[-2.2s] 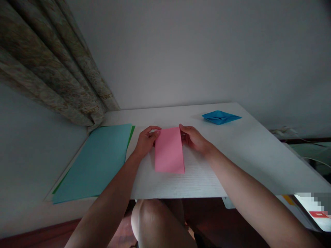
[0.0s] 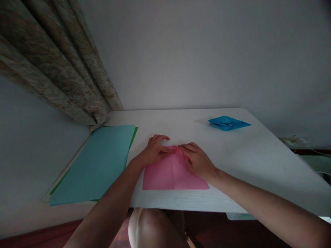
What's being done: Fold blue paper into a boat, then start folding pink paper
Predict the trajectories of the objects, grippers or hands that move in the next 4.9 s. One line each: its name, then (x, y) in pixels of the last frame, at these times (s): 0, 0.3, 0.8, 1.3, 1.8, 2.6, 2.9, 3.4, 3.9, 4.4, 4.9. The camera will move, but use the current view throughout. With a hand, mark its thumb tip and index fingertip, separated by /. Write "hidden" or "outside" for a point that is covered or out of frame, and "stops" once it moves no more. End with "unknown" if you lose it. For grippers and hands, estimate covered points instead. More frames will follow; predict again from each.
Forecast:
pink paper sheet: (174, 168) (172, 169) (173, 177) (173, 183) stops
left hand: (169, 153)/(175, 152) (169, 154)/(173, 148) (169, 160)/(173, 158) (165, 177)/(173, 169) (164, 181)/(179, 175) (165, 182)/(175, 180) (167, 180)/(174, 176) (165, 182)/(177, 178) (169, 179)/(174, 159) (169, 179)/(176, 162) (170, 179)/(176, 161)
right hand: (185, 156)/(174, 148) (185, 164)/(174, 148) (185, 174)/(174, 158) (186, 181)/(173, 169) (184, 180)/(171, 168) (182, 179)/(171, 170) (180, 181)/(169, 175) (183, 183)/(173, 178) (184, 184)/(173, 178) (185, 184)/(173, 178) (186, 180)/(174, 174)

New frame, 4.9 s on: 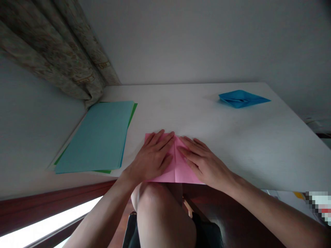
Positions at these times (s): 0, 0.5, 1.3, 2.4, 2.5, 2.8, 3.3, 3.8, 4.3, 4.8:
pink paper sheet: (175, 159) (175, 158) (173, 159) (173, 159) (173, 158) (173, 158) (174, 155) (175, 149) stops
left hand: (171, 155)/(178, 139) (177, 161)/(174, 135) (174, 165)/(171, 133) (174, 161)/(173, 134) (174, 159)/(174, 135) (173, 160)/(175, 137) (172, 156)/(175, 133) (173, 150)/(174, 127) (175, 148)/(174, 128) (175, 156)/(173, 127)
right hand: (188, 157)/(175, 151) (185, 158)/(175, 152) (184, 160)/(173, 150) (183, 161)/(171, 150) (183, 161)/(172, 149) (183, 161)/(172, 149) (182, 157)/(171, 143) (180, 151)/(171, 137) unknown

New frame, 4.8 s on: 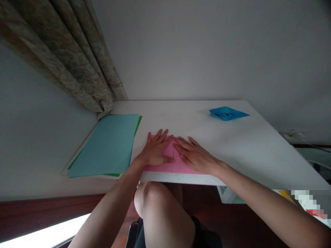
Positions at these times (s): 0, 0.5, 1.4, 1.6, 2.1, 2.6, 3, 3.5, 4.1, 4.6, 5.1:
right hand: (181, 155)/(172, 145) (180, 155)/(171, 145) (191, 159)/(179, 150) (201, 165)/(187, 154) (181, 144)/(175, 137) (180, 147)/(173, 139) (191, 154)/(184, 148) (203, 165)/(192, 157) (202, 167)/(196, 161) (204, 170)/(197, 162) (194, 159)/(187, 154)

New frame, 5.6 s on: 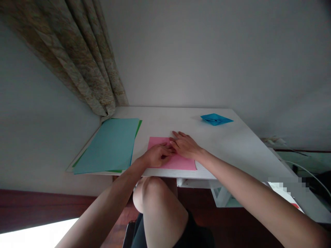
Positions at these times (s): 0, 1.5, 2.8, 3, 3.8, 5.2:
pink paper sheet: (171, 154) (170, 155) (170, 154) (170, 151) (175, 145) (175, 145)
left hand: (171, 157)/(180, 157) (173, 157)/(178, 158) (173, 151)/(174, 139) (171, 147)/(172, 137) (171, 131)/(166, 135) (169, 135)/(170, 133)
right hand: (171, 142)/(170, 141) (172, 153)/(171, 141) (184, 166)/(182, 152) (181, 158)/(180, 148) (173, 135)/(170, 127) (184, 128)/(186, 120)

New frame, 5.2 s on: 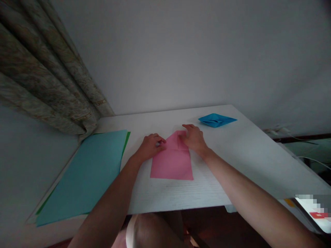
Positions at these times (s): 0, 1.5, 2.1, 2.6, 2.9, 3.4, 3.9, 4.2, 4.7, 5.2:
pink paper sheet: (173, 158) (174, 147) (170, 142) (160, 130) (158, 129) (163, 138) (169, 151) (171, 154) stops
left hand: (164, 146)/(165, 144) (165, 138)/(164, 140) (161, 138)/(158, 144) (153, 133)/(156, 129) (154, 135)/(157, 127) (150, 136)/(149, 125) (167, 161)/(172, 143) (173, 171)/(177, 143) stops
right hand: (181, 135)/(182, 126) (170, 138)/(172, 137) (178, 131)/(180, 130) (175, 139)/(166, 127) (170, 148)/(161, 132) (175, 148)/(167, 150) (175, 151)/(184, 154) (174, 151)/(181, 155) (174, 148)/(180, 153) (174, 147)/(180, 151)

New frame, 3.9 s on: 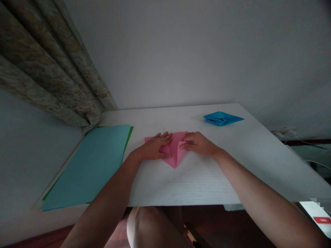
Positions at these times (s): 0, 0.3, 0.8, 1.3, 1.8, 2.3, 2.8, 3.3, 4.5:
left hand: (170, 157)/(176, 140) (175, 168)/(181, 140) (175, 169)/(181, 141) (176, 169)/(180, 140) (177, 169)/(178, 137) (176, 160)/(173, 136) (171, 154)/(169, 150) (171, 155)/(173, 150) (175, 163)/(173, 146)
right hand: (179, 147)/(187, 151) (177, 147)/(184, 152) (178, 145)/(184, 150) (178, 144)/(183, 148) (175, 145)/(177, 147) (178, 144)/(178, 148) (179, 144)/(177, 146) (176, 142)/(177, 144) (176, 142)/(177, 144)

